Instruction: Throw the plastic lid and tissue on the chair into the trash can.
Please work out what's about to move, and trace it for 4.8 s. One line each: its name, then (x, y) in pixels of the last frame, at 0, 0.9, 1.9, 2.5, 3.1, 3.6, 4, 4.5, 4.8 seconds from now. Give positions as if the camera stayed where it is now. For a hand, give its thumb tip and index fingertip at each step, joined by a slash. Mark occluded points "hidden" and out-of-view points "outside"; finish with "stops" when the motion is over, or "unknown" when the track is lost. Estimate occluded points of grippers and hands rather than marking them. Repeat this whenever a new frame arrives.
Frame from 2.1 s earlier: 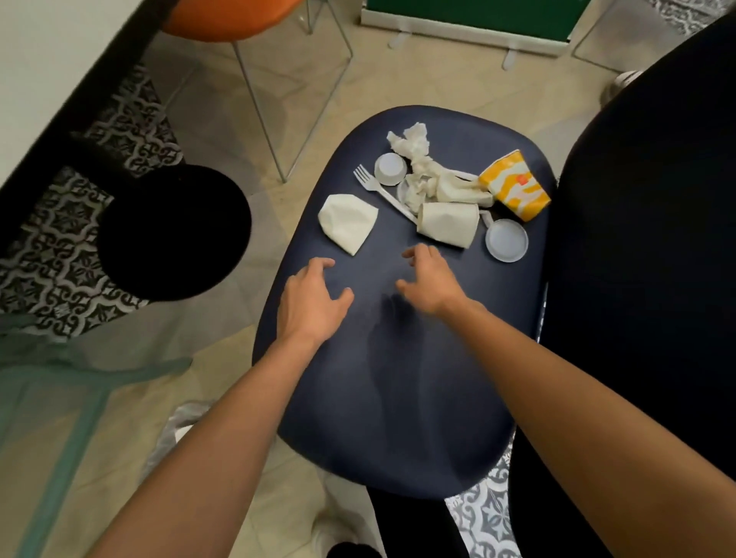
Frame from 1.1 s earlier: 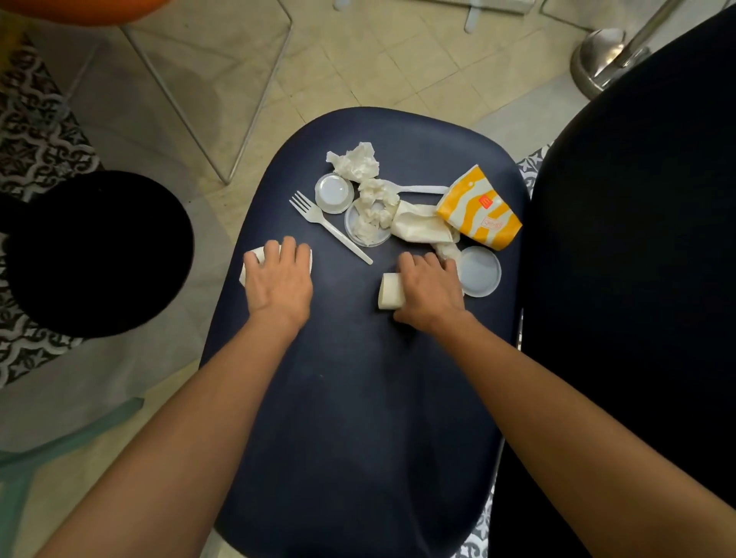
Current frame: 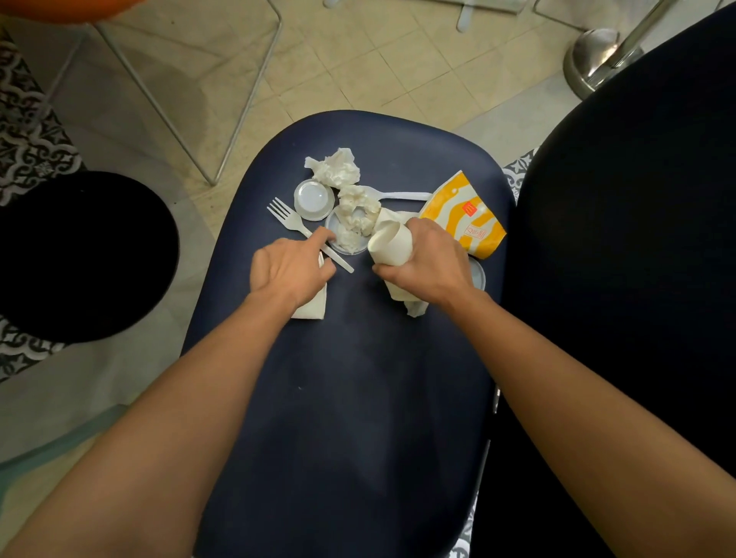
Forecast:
flattened white paper cup: (306, 297) (282, 329) outside outside outside outside outside outside (118, 539)
squashed white paper cup: (394, 255) (376, 273) (179, 473) outside outside (131, 538) (131, 533) (144, 531) (146, 528)
white plastic fork: (309, 235) (282, 279) (100, 466) outside outside outside (107, 547) outside (105, 553)
left hand: (326, 252)/(329, 230) (304, 285)/(279, 263) (107, 480)/(100, 464) outside outside outside (123, 557)/(112, 549) outside/(140, 548) (171, 555)/(133, 552)
right hand: (373, 264)/(399, 240) (355, 285)/(377, 256) (142, 470)/(178, 404) outside outside/(103, 530) (133, 541)/(113, 505) (135, 529)/(116, 515) (164, 521)/(127, 512) (163, 525)/(125, 512)

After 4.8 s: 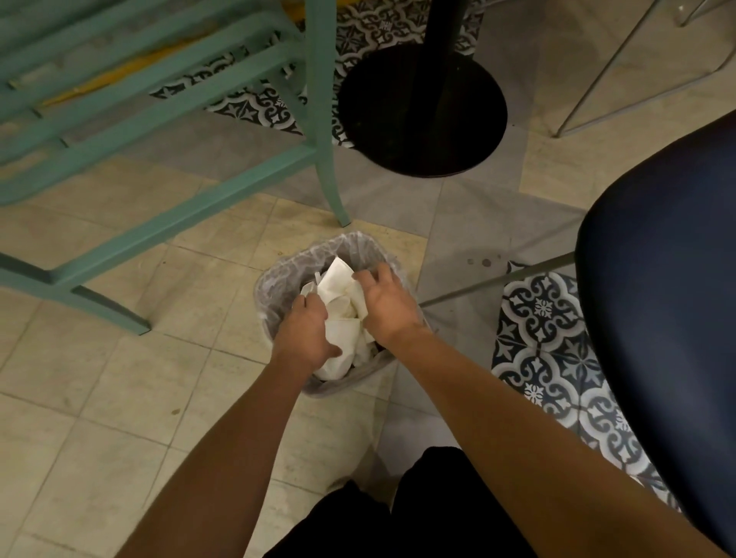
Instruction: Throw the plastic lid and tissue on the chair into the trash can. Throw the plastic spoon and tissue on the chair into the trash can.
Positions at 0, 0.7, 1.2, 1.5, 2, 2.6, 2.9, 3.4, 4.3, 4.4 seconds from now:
left hand: (343, 349)/(321, 310) (444, 304)/(420, 244) outside outside outside outside outside outside outside outside
right hand: (373, 315)/(359, 270) (490, 271)/(492, 223) outside outside outside outside outside outside outside outside

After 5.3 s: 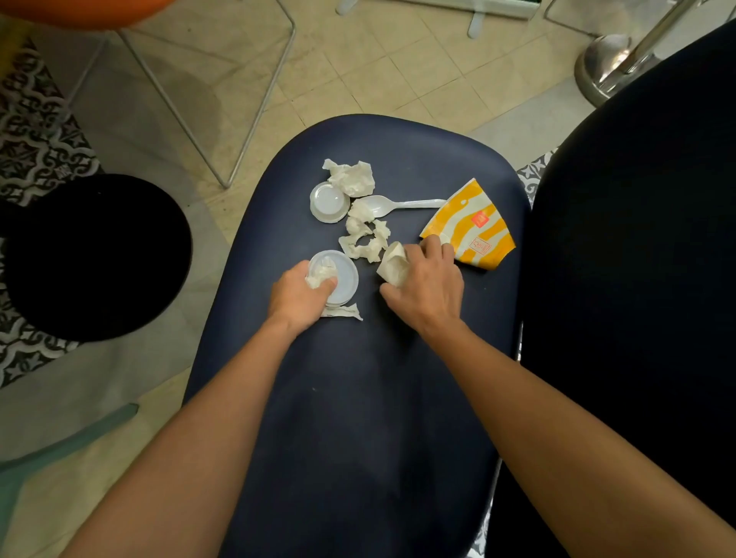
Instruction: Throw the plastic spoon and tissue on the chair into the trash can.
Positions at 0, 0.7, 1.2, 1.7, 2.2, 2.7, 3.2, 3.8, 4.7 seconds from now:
twisted white tissue: (339, 312) (232, 431) outside hidden hidden hidden hidden hidden hidden
round translucent plastic lid: hidden hidden hidden outside hidden hidden hidden (108, 551) hidden
plastic lid with tissue scrap: (332, 277) (224, 376) outside outside (121, 549) (117, 557) outside stops
crushed white paper cup: (396, 265) (280, 355) outside outside (125, 536) (143, 532) (143, 515) stops
left hand: (332, 275)/(322, 272) (209, 384)/(211, 377) outside outside (138, 551)/(114, 542) (157, 548)/(90, 552) (137, 555)/(134, 540) outside outside/(127, 518)
right hand: (386, 280)/(405, 252) (288, 376)/(293, 357) outside outside (129, 556)/(134, 527) (165, 549)/(128, 513) (131, 528)/(102, 530) outside/(109, 550) (211, 519)/(222, 473)

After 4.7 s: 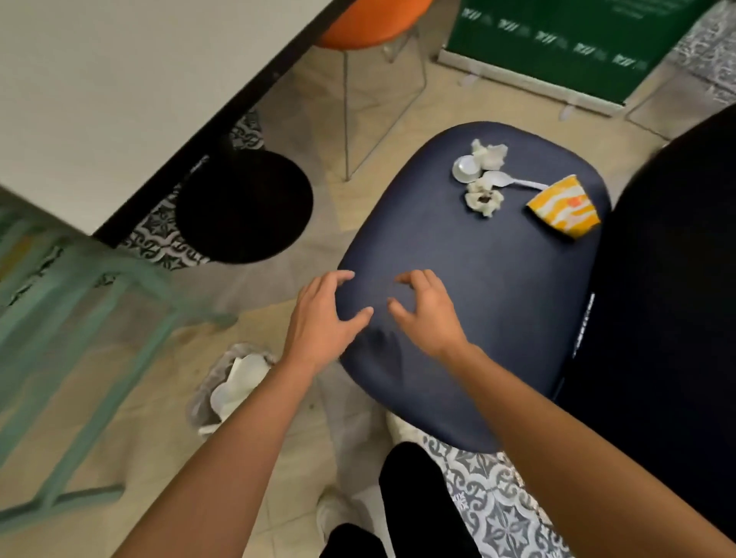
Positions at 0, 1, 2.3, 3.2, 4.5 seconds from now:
ragged crumpled white tissue: (484, 197) (478, 198) (516, 176) (498, 190) (561, 204)
white plastic spoon: (513, 181) (513, 181) (509, 184) (495, 185) (552, 210)
small plastic sauce cup: (467, 169) (467, 169) (461, 189) (452, 201) (470, 227)
crumpled white tissue: (489, 154) (489, 154) (465, 174) (452, 189) (475, 200)
yellow and white striped wrapper: (565, 207) (565, 207) (565, 207) (565, 207) (542, 229)
left hand: (369, 306)/(352, 270) (467, 197)/(457, 177) (468, 195)/(461, 175) (462, 201)/(449, 192) (487, 208)/(475, 201)
right hand: (389, 297)/(396, 278) (472, 204)/(479, 186) (498, 177)/(510, 168) (501, 185)/(504, 188) (561, 210)/(563, 210)

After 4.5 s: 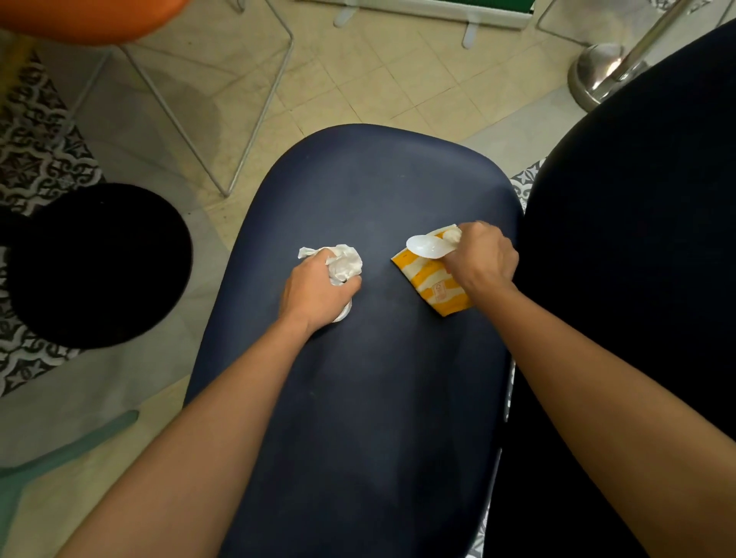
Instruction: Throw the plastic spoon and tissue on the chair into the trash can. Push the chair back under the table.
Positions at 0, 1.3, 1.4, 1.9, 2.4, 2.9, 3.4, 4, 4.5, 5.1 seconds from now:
ragged crumpled white tissue: (452, 235) (144, 493) (147, 496) (158, 493) (173, 499) (173, 493) (187, 494) (187, 494) (187, 494) hidden
white plastic spoon: (443, 247) outside outside outside outside outside outside outside hidden hidden
small plastic sauce cup: (339, 306) outside outside outside hidden hidden hidden outside hidden hidden
crumpled white tissue: (338, 262) outside outside outside outside outside outside outside outside hidden
yellow and white striped wrapper: (436, 274) outside outside outside (158, 533) (163, 530) (166, 522) (166, 522) (166, 522) hidden
left hand: (354, 275)/(340, 262) outside outside outside outside/(120, 557) outside outside outside outside outside
right hand: (453, 247)/(458, 242) outside outside outside/(123, 546) (132, 554)/(135, 508) outside/(134, 507) outside/(145, 541) outside/(131, 552) outside outside

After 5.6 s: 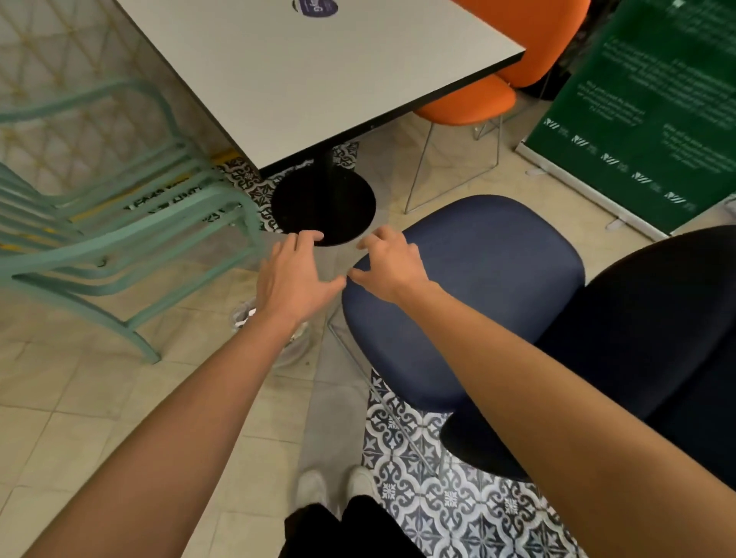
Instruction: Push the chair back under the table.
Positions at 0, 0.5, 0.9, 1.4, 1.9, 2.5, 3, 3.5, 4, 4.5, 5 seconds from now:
navy blue padded chair: (506, 316) (506, 316) (506, 316) (506, 316) (506, 316) outside outside outside outside outside outside
left hand: (343, 270)/(318, 231) (405, 283)/(370, 219) (565, 353)/(521, 248) outside outside outside outside outside outside outside outside
right hand: (349, 267)/(360, 242) (403, 262)/(420, 214) (545, 304)/(568, 226) outside outside outside outside outside outside outside outside

